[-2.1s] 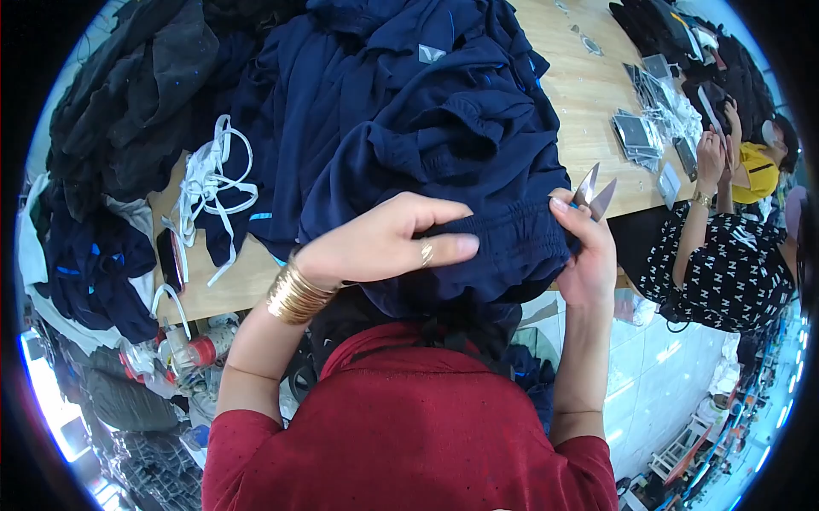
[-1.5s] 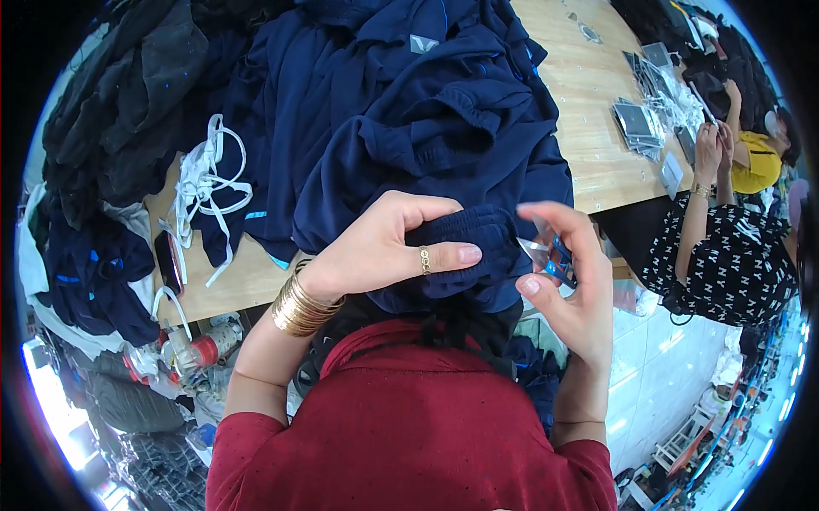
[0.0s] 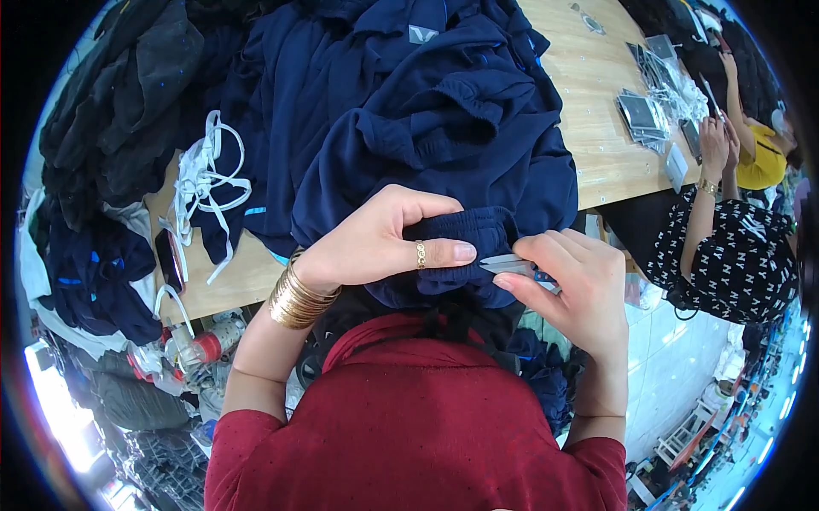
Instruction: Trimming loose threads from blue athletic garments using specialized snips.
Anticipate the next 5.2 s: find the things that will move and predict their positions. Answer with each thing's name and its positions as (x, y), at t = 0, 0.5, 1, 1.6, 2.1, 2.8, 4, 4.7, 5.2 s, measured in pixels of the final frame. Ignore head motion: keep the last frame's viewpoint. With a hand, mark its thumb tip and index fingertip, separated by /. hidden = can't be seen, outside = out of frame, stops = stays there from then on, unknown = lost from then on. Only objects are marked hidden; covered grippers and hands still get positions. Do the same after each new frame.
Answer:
blue-handled thread snips: (527, 270) (530, 263) (531, 262) (532, 260) (549, 207) (537, 226) (529, 281) (534, 268) (529, 269)
left hand: (475, 256)/(468, 249) (475, 259)/(472, 252) (474, 261)/(470, 254) (471, 260)/(469, 252) (480, 281)/(474, 258) (465, 284)/(463, 263) (473, 271)/(481, 254) stops

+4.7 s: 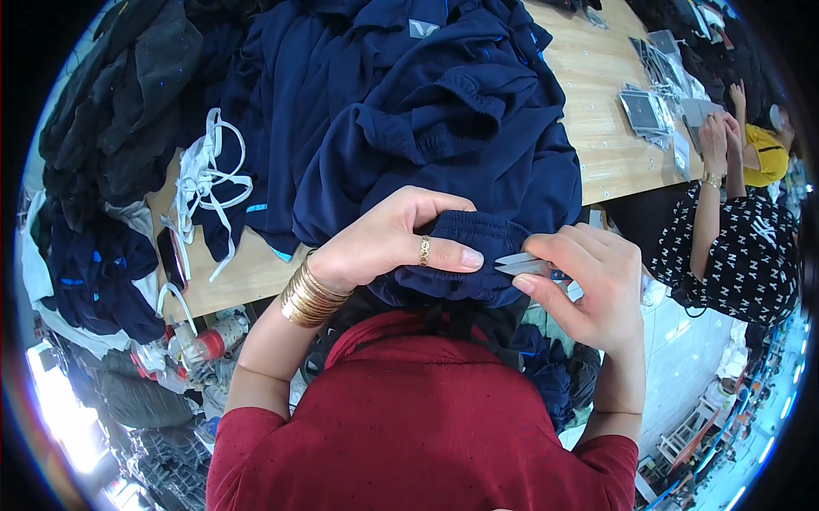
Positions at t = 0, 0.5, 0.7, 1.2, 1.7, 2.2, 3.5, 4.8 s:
navy blue athletic shorts: (445, 181) (446, 181) (446, 181) (452, 200) (459, 194) (445, 176) (482, 183) (367, 64)
blue-handled thread snips: (537, 267) (533, 268) (536, 265) (682, 192) (671, 185) (618, 184) (703, 263) (549, 204)
left hand: (481, 264)/(486, 247) (478, 267)/(488, 247) (478, 263)/(487, 246) (416, 256)/(451, 237) (366, 231)/(403, 216) (499, 242)/(516, 218) (469, 242)/(490, 204) (247, 190)/(237, 140)
right hand: (520, 279)/(539, 256) (517, 278)/(531, 259) (518, 275)/(532, 251) (654, 185)/(652, 182) (647, 185)/(644, 187) (581, 178)/(582, 171) (634, 222)/(630, 226) (567, 196)/(558, 165)

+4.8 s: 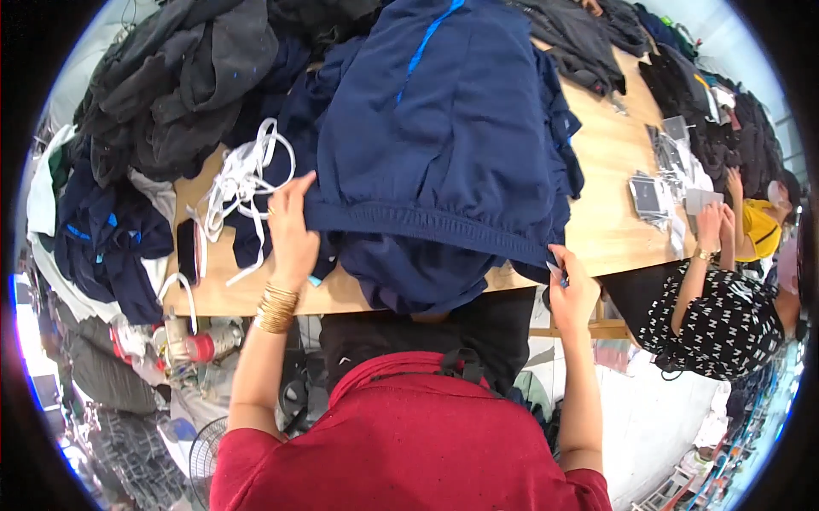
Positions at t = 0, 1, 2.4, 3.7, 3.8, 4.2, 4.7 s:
navy blue athletic shorts: (435, 134) (477, 154) (531, 262) (473, 133) (451, 146) (460, 201) (545, 177)
blue-handled thread snips: (559, 272) (522, 286) (582, 241) stops
left hand: (299, 214)/(305, 166) (405, 285)/(406, 264) (507, 410)/(519, 347) (248, 168)/(270, 152) (244, 162)/(265, 144) (336, 150)/(376, 105) (251, 111)/(308, 80)
right hand: (570, 268)/(566, 242) (515, 286)/(522, 261) (446, 199)/(437, 165) (615, 7)/(608, 3) (602, 25)/(591, 18) (372, 198)/(356, 181) (715, 212)/(730, 148)

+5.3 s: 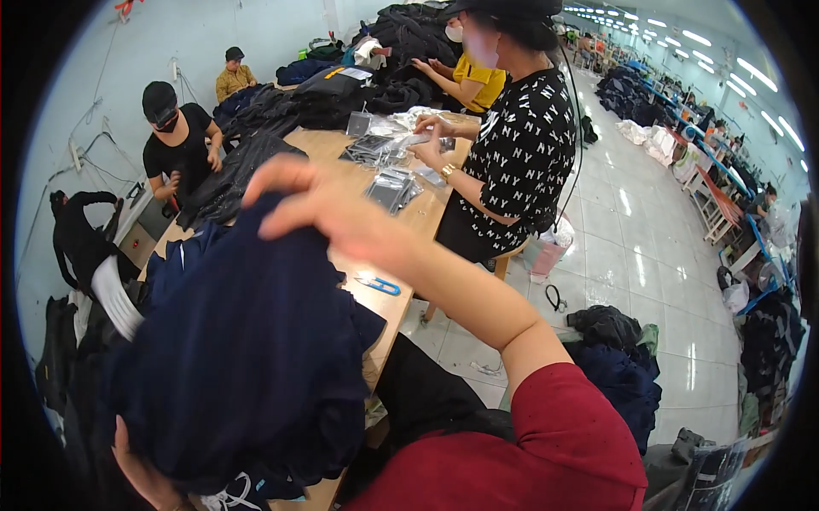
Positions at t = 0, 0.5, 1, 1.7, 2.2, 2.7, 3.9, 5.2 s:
navy blue athletic shorts: (243, 358) (216, 446) (206, 390) (294, 414) (268, 326) (239, 388) (280, 398) (263, 404)
left hand: (112, 441)/(98, 417) (73, 429)/(60, 389) (124, 461)/(120, 444) (227, 491)/(250, 473) (152, 389)/(162, 371) (148, 471)/(137, 453) (333, 474)/(317, 451) (277, 487)/(271, 460)
right hand: (272, 242)/(251, 217) (297, 392)/(267, 368) (323, 213)/(303, 200) (388, 324)/(390, 329) (315, 96)/(316, 99) (323, 141)/(320, 138) (353, 375)/(341, 368) (310, 444)/(293, 433)

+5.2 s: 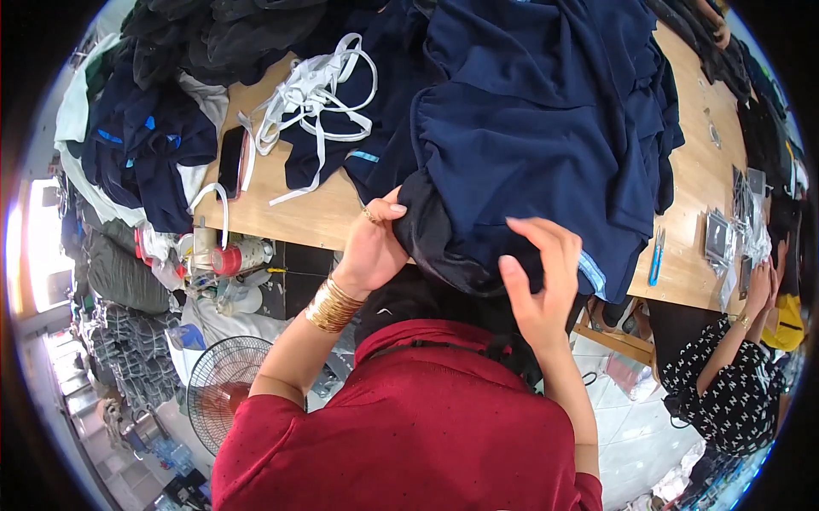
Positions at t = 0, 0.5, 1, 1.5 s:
navy blue athletic shorts: (531, 160) (532, 158) (516, 155) (558, 161)
left hand: (394, 208)/(431, 180) (380, 209)/(424, 190) (365, 234)/(376, 222) (392, 130)/(410, 137)
right hand: (505, 257)/(517, 231) (500, 221)/(509, 221) (630, 220)/(635, 217) (691, 210)/(681, 204)

